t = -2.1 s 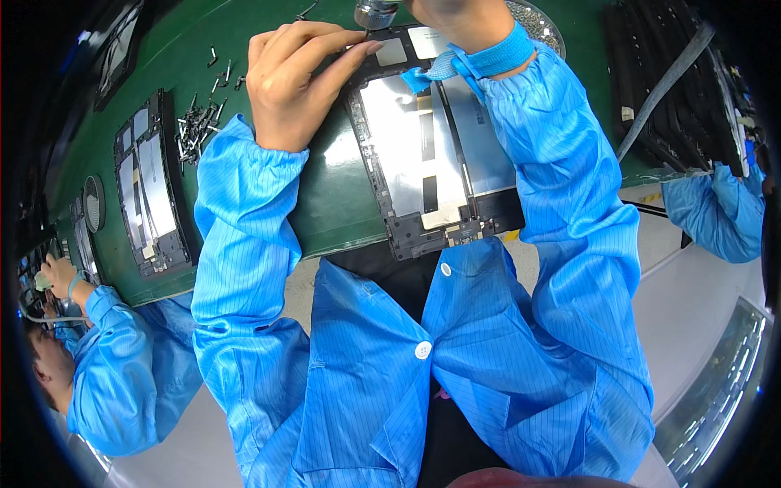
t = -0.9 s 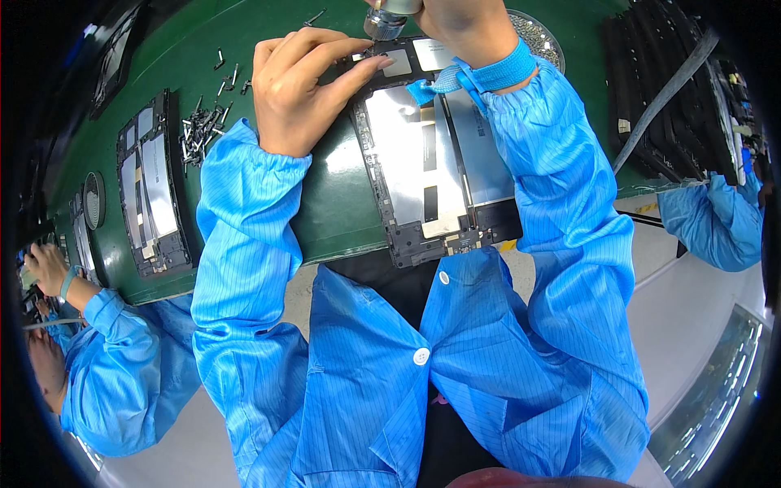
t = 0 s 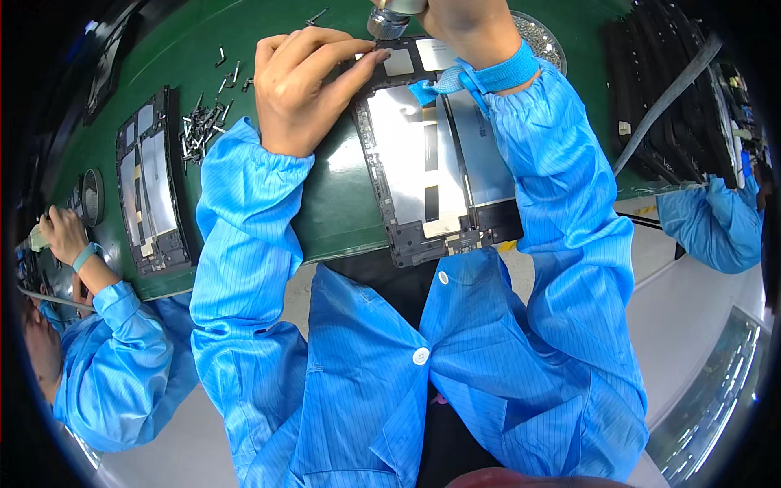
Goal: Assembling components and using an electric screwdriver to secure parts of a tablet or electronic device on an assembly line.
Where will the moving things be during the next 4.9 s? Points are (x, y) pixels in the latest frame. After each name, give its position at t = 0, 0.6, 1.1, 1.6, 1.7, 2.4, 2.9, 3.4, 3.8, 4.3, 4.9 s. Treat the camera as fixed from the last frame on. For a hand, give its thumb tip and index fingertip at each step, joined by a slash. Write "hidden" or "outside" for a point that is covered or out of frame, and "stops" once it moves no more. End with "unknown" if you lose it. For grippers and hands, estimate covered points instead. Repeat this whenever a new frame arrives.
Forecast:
corded electric screwdriver: (393, 15) (358, 20) (354, 45) hidden hidden hidden (346, 40) outside outside outside outside
left hand: (374, 60)/(367, 47) (321, 37)/(325, 27) (336, 47)/(338, 51) (338, 47)/(341, 51) (338, 46)/(342, 50) (336, 48)/(338, 54) (323, 49)/(327, 45) (331, 35)/(332, 35) (375, 37)/(362, 28) (251, 32)/(247, 28) (370, 46)/(362, 36)

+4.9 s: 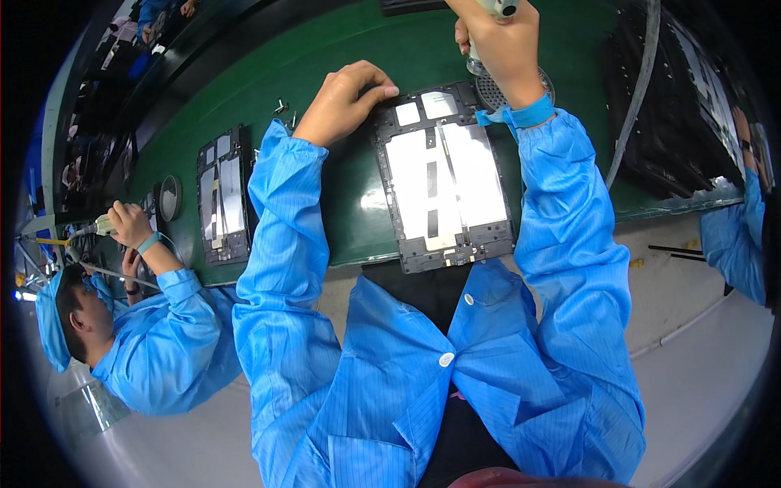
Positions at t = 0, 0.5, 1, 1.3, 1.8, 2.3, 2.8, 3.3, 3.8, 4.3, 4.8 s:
black tablet frame with silver panels: (443, 174) (438, 179) (435, 176) (298, 74) (276, 18) (261, 38) stops
black tablet frame with silver panels: (412, 5) (412, 5) (412, 5) (412, 5) (412, 5) outside (373, 51) (436, 183) stops
corded electric screwdriver: (491, 18) (488, 18) outside outside (569, 0) (579, 15) (600, 4) (604, 34) (581, 11) (546, 59) (534, 80)
left hand: (394, 99)/(389, 91) (253, 134)/(249, 129) (421, 260)/(433, 229) (263, 166)/(276, 118) (268, 52)/(268, 41) outside/(348, 11) (329, 99)/(325, 85) (396, 225)/(373, 214) (334, 83)/(328, 79) (336, 74)/(328, 73) (337, 73)/(337, 61)
right hand: outside outside outside outside outside (527, 13)/outside (553, 4)/outside (560, 10)/(559, 4) outside (527, 17)/(522, 24) (523, 25)/(515, 33)

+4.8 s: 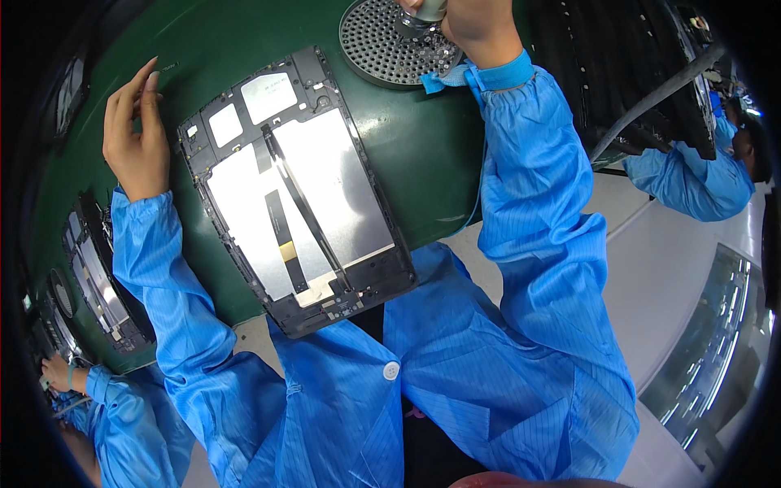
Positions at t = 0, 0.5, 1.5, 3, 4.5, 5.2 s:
black tablet frame with silver panels: (293, 195) (293, 195) (293, 195) (293, 195) (293, 195) (202, 47)
corded electric screwdriver: (425, 12) (422, 19) (428, 2) (164, 118) (162, 107) hidden
small metal bracket: (164, 68) (160, 71) (146, 81) (223, 87) hidden hidden
left hand: (152, 80)/(151, 62) (149, 83)/(148, 64) (135, 101)/(135, 86) (197, 105)/(203, 88) (159, 114)/(162, 101) (236, 122)/(193, 86)
right hand: outside outside outside (94, 78)/(104, 85) (89, 87)/(102, 88) unknown

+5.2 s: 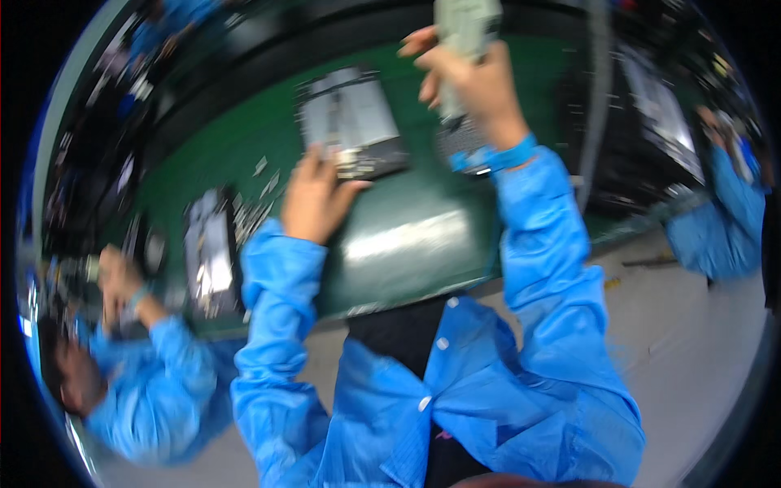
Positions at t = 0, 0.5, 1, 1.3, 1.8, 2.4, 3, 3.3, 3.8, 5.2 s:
black tablet frame with silver panels: (350, 122) (317, 50) (258, 106) stops
black tablet frame with silver panels: (211, 253) (211, 253) (206, 259) (210, 259) (217, 256) (208, 254) (367, 238) (376, 238) stops
corded electric screwdriver: (465, 30) (527, 41) (493, 52) (488, 48) (494, 55) (475, 109) (515, 53) (512, 56) (490, 111) (464, 134)
small metal bracket: hidden hidden (240, 185) (240, 185) (240, 185) (240, 185) (240, 185) (253, 168) (227, 155) (243, 154)
left hand: (361, 183)/(334, 147) (300, 82)/(290, 66) (192, 284)/(186, 297) (198, 287)/(200, 299) (209, 268)/(206, 294) (185, 278)/(159, 261) (331, 257)/(309, 232) (254, 171)/(247, 168) (230, 158)/(226, 149) (253, 157)/(248, 150)
right hand: (417, 49)/(411, 48) (481, 50)/(474, 42) (455, 67)/(440, 51) (442, 69)/(430, 54) (448, 75)/(433, 59) (465, 64)/(455, 55) (471, 68)/(459, 52) (470, 71)/(458, 55) (465, 74)/(460, 69) (441, 86)/(439, 98)

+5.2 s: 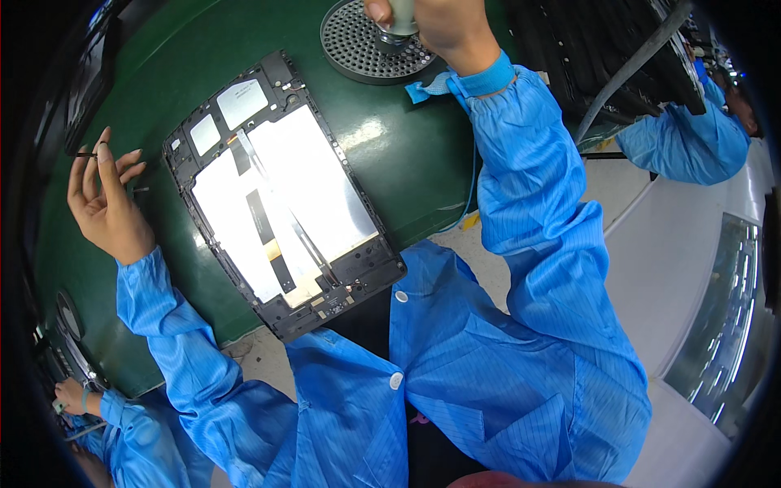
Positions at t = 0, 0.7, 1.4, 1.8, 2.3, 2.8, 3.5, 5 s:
corded electric screwdriver: (399, 17) outside (183, 66) (172, 106) (181, 123) (188, 128) (184, 111) (166, 109)
small metal bracket: (88, 154) (154, 122) (187, 109) (213, 109) (219, 106) hidden hidden hidden
left hand: (102, 150)/(99, 141) (145, 134)/(147, 115) (177, 124)/(184, 106) (202, 119)/(206, 105) (201, 118)/(206, 104) (202, 118)/(209, 110) (203, 102)/(212, 95) (191, 119)/(197, 106)
right hand: outside outside (111, 22)/(115, 25) (101, 54)/(103, 63) (105, 71)/(110, 78) (106, 68)/(113, 76) (109, 45)/(120, 58) (90, 84)/(105, 88)

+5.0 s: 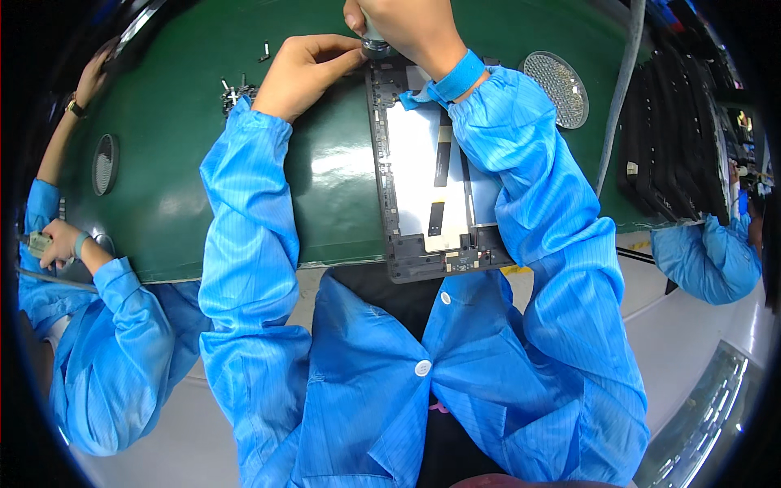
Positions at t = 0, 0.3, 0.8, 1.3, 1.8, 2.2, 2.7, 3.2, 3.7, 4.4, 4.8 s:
black tablet frame with silver panels: (439, 171) (439, 171) (363, 18) outside outside stops
corded electric screwdriver: (376, 34) outside outside (674, 59) (628, 60) (607, 69) (607, 80) (607, 83) (599, 74) (591, 76) (585, 90)
round perforated screw tray: (556, 89) (556, 89) (556, 89) (556, 89) (559, 93) (507, 81) (506, 66) (513, 88) (509, 97) (522, 120) (516, 124)
left hand: (360, 56)/(363, 50) (415, 217)/(389, 168) (407, 93)/(376, 33) outside (526, 121)/(532, 25) (477, 116)/(453, 21) (492, 104)/(439, 19) (483, 128)/(452, 28) (465, 138)/(449, 20) (480, 155)/(466, 46) (472, 168)/(467, 49)
right hand: outside outside outside (624, 31)/(623, 20) (616, 16)/(611, 8) (600, 20)/(595, 14) (608, 27)/(603, 20) (607, 27)/(602, 21) (593, 20)/(587, 14) (588, 19)/(583, 11) (588, 15)/(581, 9)

